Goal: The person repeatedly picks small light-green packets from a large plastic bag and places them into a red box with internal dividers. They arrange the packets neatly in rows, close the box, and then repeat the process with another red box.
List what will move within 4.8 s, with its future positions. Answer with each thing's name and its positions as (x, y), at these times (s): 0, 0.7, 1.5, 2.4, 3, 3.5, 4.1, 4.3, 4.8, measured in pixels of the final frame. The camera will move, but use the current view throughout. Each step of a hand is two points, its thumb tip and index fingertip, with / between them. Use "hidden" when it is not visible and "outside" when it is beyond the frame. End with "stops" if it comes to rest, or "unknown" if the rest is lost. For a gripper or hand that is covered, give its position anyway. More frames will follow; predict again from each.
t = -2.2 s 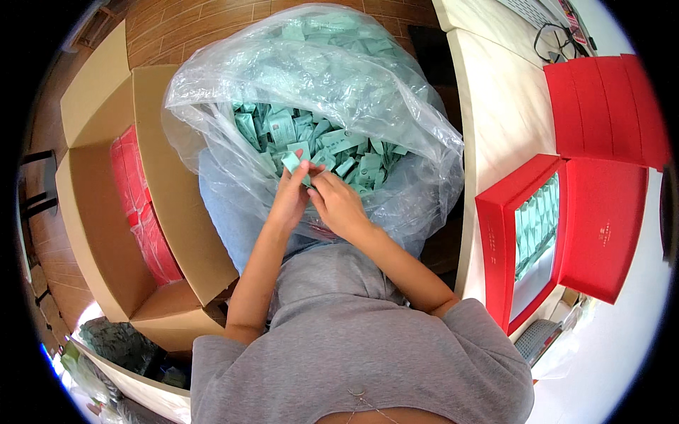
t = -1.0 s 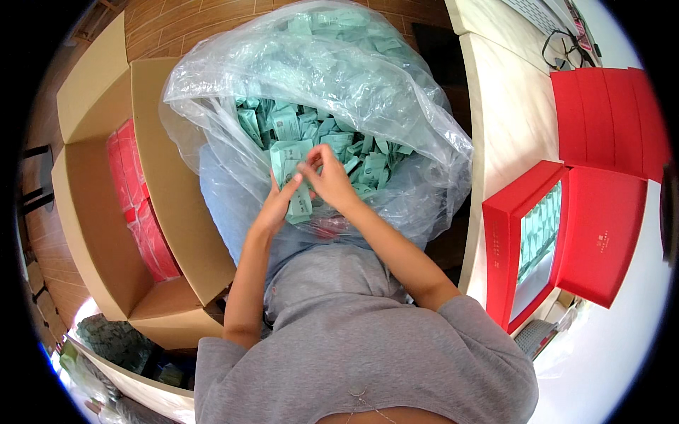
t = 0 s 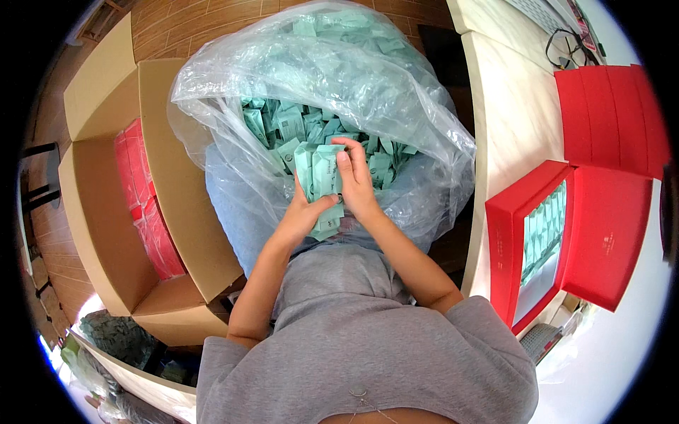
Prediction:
bunch of light-green packets: (319, 182) (311, 198) (278, 210) (286, 173) (279, 178) (491, 204) (540, 258) (538, 265) (542, 275)
left hand: (334, 196)/(310, 160) (311, 191)/(324, 176) (267, 200)/(288, 190) (287, 174)/(282, 160) (233, 169)/(274, 146) (409, 175)/(439, 152) (413, 191)/(421, 190) (416, 199)/(422, 200) (357, 180)/(364, 178)
right hand: (337, 155)/(337, 136) (340, 160)/(335, 138) (336, 139)/(340, 132) (305, 171)/(302, 168) (298, 232)/(310, 176) (487, 256)/(522, 246) (536, 273)/(553, 268) (532, 279)/(556, 275) (432, 217)/(436, 208)

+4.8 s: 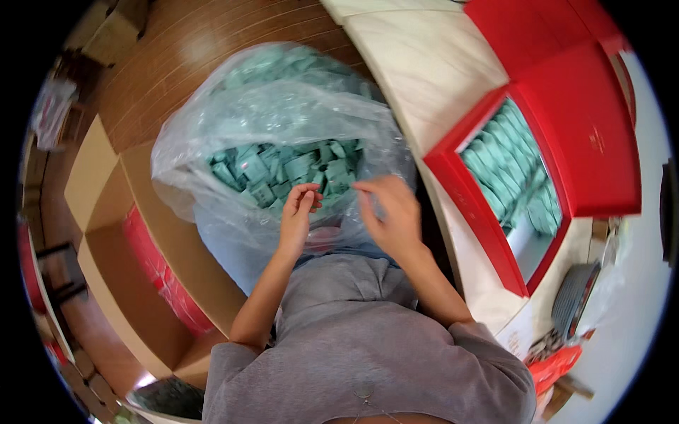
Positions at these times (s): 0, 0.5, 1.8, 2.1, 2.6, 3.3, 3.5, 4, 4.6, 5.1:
bunch of light-green packets: hidden hidden (267, 199) (253, 201) (249, 216) (255, 227) (260, 216) (259, 222) (258, 210) (247, 208)
left hand: (309, 192)/(317, 187) (273, 214)/(280, 208) (251, 192)/(249, 188) (230, 197)/(252, 186) (242, 208)/(253, 195) (242, 210)/(246, 209) (266, 204)/(258, 201) (250, 206)/(259, 206) (256, 201)/(257, 189) (207, 212)/(237, 185)
right hand: (374, 196)/(371, 186) (355, 187)/(343, 173) (289, 208)/(283, 181) (281, 227)/(262, 212) (262, 229)/(267, 222) (298, 195)/(295, 173) (282, 234)/(270, 212) (325, 178)/(319, 168) (288, 215)/(289, 193) (266, 237)/(269, 201)

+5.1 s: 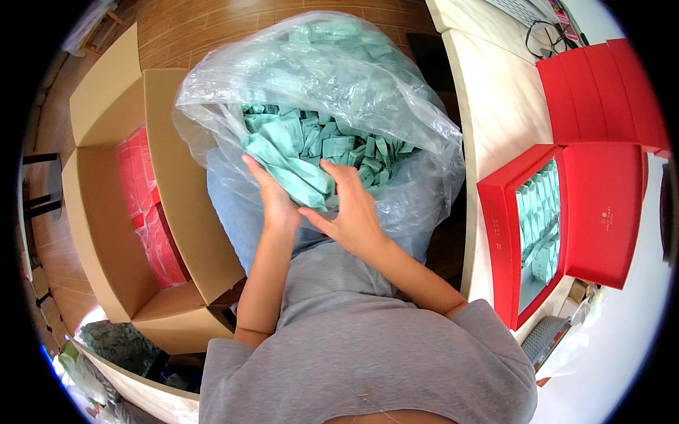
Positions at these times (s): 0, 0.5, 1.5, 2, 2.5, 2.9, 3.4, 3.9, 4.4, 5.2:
bunch of light-green packets: (289, 167) (276, 168) (533, 278) (529, 265) (536, 273) stops
bunch of light-green packets: hidden hidden hidden hidden hidden hidden hidden (364, 167) (328, 169) (304, 193)
left hand: (241, 157)/(277, 140) (229, 171)/(266, 144) (428, 189)/(437, 188) (412, 189)/(420, 189) (371, 176)/(380, 176) (316, 178)/(324, 174) (302, 180)/(310, 176) (306, 174)/(304, 169) (304, 159)/(304, 151) (304, 180)/(316, 183)
right hand: (305, 206)/(325, 170) (317, 205)/(322, 205) (528, 292)/(540, 285) (519, 264)/(551, 251) (533, 261)/(565, 246) (367, 151)/(378, 128) (393, 122)/(413, 110) (366, 146)/(379, 139) (345, 137)/(335, 140) (342, 158)/(344, 155)

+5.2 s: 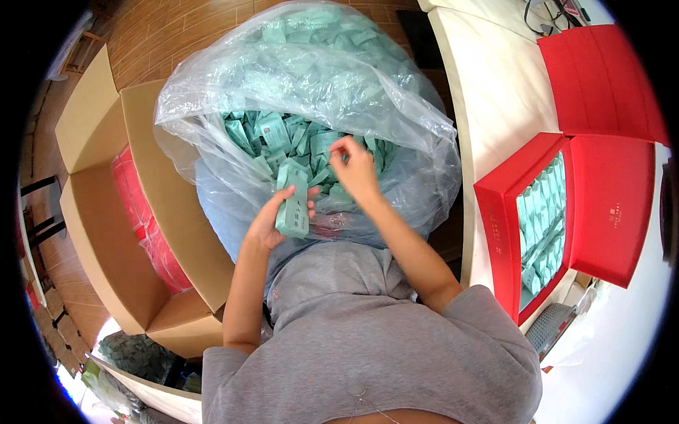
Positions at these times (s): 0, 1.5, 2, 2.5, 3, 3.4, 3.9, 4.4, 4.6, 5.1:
bunch of light-green packets: (293, 198) (281, 184) (318, 191) (291, 183) (263, 180) (252, 188) (339, 193) (526, 303) (524, 271) (546, 272)
left hand: (291, 186)/(306, 186) (277, 172)/(281, 164) (308, 178)/(313, 165) (298, 178)/(265, 147) (219, 175)/(259, 141) (203, 199)/(236, 149) (276, 202)/(312, 146) (420, 208)/(428, 178) (407, 206)/(416, 176) (363, 186)/(369, 171)
right hand: (331, 158)/(332, 154) (362, 145)/(366, 127) (313, 162)/(329, 165) (319, 167)/(308, 166) (285, 227)/(302, 182) (305, 227)/(310, 227) (348, 233)/(384, 193) (525, 312)/(533, 301) (521, 280)/(536, 276) (541, 271)/(538, 278)

